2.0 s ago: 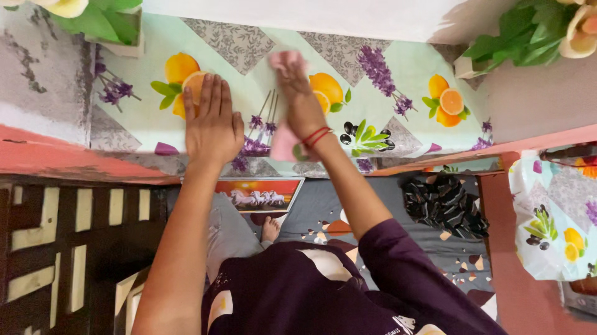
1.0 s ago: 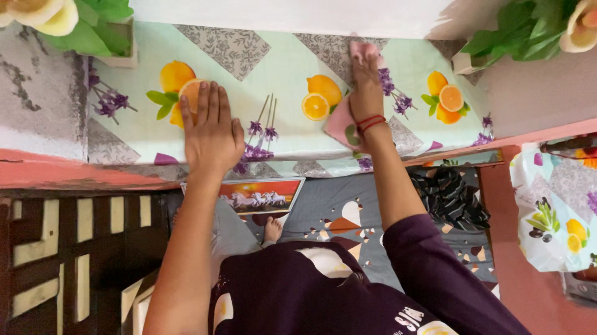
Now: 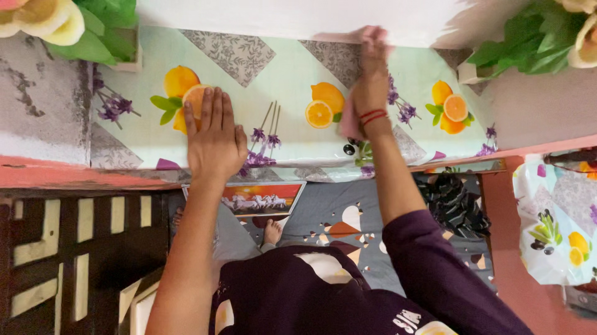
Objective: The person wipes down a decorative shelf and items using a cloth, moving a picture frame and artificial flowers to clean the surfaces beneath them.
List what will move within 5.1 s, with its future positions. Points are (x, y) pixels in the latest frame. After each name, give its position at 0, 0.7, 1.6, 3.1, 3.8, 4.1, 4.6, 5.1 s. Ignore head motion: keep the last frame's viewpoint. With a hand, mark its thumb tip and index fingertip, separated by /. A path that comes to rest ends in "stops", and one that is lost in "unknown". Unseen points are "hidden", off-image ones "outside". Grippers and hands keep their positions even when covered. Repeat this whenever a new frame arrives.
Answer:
pink cleaning cloth: (364, 84) (354, 86) (386, 93) (368, 108) (375, 118) (361, 115) (396, 131) (307, 124)
right hand: (368, 77)/(358, 39) (362, 71)/(349, 45) (396, 80)/(382, 50) (376, 102)/(367, 70) (383, 115)/(373, 83) (347, 117)/(356, 79) (406, 129)/(400, 100) (311, 127)/(304, 102)

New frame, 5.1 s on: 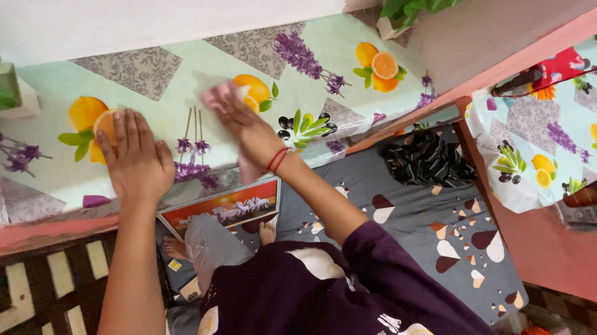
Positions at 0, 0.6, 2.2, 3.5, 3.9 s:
pink cleaning cloth: (235, 121) (250, 106) (201, 116) (263, 79) (190, 138)
right hand: (240, 123)/(224, 100) (248, 115)/(231, 81) (212, 111)/(168, 86) (274, 63)/(241, 37) (181, 126)/(154, 109)

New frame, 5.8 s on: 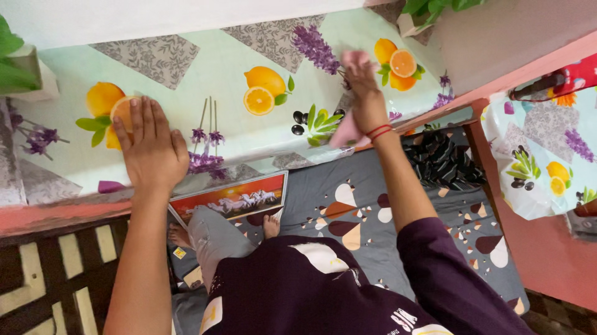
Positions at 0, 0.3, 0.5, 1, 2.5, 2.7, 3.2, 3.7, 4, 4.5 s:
pink cleaning cloth: (354, 98) (325, 91) (212, 124) (327, 81) (358, 61) (304, 80) (347, 63) (326, 94) (328, 91) (356, 96)
left hand: (175, 131)/(152, 105) (174, 133)/(150, 106) (176, 131)/(155, 101) (177, 126)/(161, 97) (213, 93)/(230, 52) (215, 84)/(232, 50) (213, 102)/(231, 49) (212, 97)/(232, 49) (213, 91)/(233, 49) (219, 113)/(235, 45)
right hand: (360, 95)/(345, 72) (296, 133)/(316, 69) (213, 118)/(185, 88) (333, 69)/(323, 36) (373, 43)/(367, 3) (312, 61)/(299, 23) (356, 51)/(346, 11) (343, 85)/(327, 49) (336, 80)/(329, 48) (373, 86)/(363, 49)

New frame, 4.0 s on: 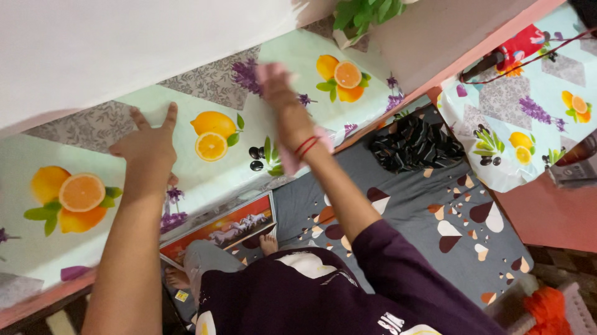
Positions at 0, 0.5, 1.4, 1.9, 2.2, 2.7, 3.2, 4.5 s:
pink cleaning cloth: (285, 114) (316, 113) (314, 131) (312, 137) (317, 166) (281, 112) stops
framed picture of white horses: (223, 227) (223, 227) (223, 227) (221, 233) (229, 233) (232, 228) (210, 250) (270, 271)
left hand: (160, 149)/(171, 103) (171, 171)/(172, 99) (164, 160)/(155, 106) (232, 243)/(236, 237) (230, 242)/(226, 234) (253, 229)/(251, 219) (255, 249)/(254, 241) (222, 290)/(232, 279)
right hand: (283, 110)/(267, 82) (321, 107)/(302, 76) (322, 123)/(304, 98) (318, 131)/(304, 108) (305, 140)/(304, 116) (302, 232)/(309, 219) (264, 219)/(271, 210) (346, 272)/(349, 260)

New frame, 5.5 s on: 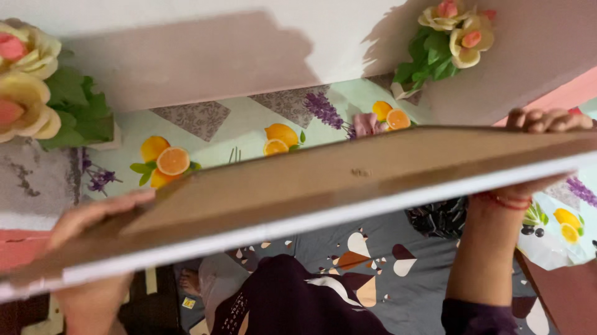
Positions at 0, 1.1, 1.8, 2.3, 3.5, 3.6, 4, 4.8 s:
pink cleaning cloth: (367, 127) (367, 127) (367, 127) (367, 127) (367, 127) (367, 127) (345, 152) (428, 229)
framed picture of white horses: (312, 191) (271, 51) (260, 84) stops
artificial flowers in a small white pot: (443, 47) (443, 47) (443, 47) (432, 46) (290, 223) (290, 240) (289, 287) (390, 314)
left hand: (141, 240)/(132, 207) (151, 21)/outside (230, 108)/(198, 69) (275, 170)/(262, 143) (280, 241)/(267, 204) (276, 250)/(263, 213) (269, 285)/(261, 247) (346, 288)/(370, 262)
right hand: (570, 144)/(549, 136) outside (391, 77)/(412, 62) (390, 82)/(431, 67) (334, 184)/(348, 161) (335, 173)/(348, 152) (345, 146)/(347, 131) (367, 312)/(366, 309)

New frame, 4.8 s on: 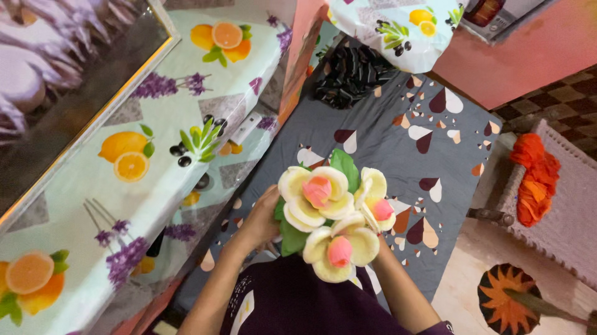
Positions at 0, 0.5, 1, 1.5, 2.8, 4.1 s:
pink cleaning cloth: (325, 119) (385, 129) (400, 63) (401, 66) (216, 48) (194, 26)
artificial flowers in a small white pot: (331, 216) (437, 68) outside outside outside outside
left hand: (293, 219)/(296, 183) (345, 132)/(337, 97) (333, 122)/(325, 106) (307, 128)/(298, 117) (165, 123)/(125, 107) (169, 122)/(134, 99)
right hand: (325, 221)/(324, 218) (377, 109)/(381, 103) (400, 32)/(413, 22) (404, 39)/(424, 26) (217, 60)/(201, 41) (181, 26)/(162, 10)

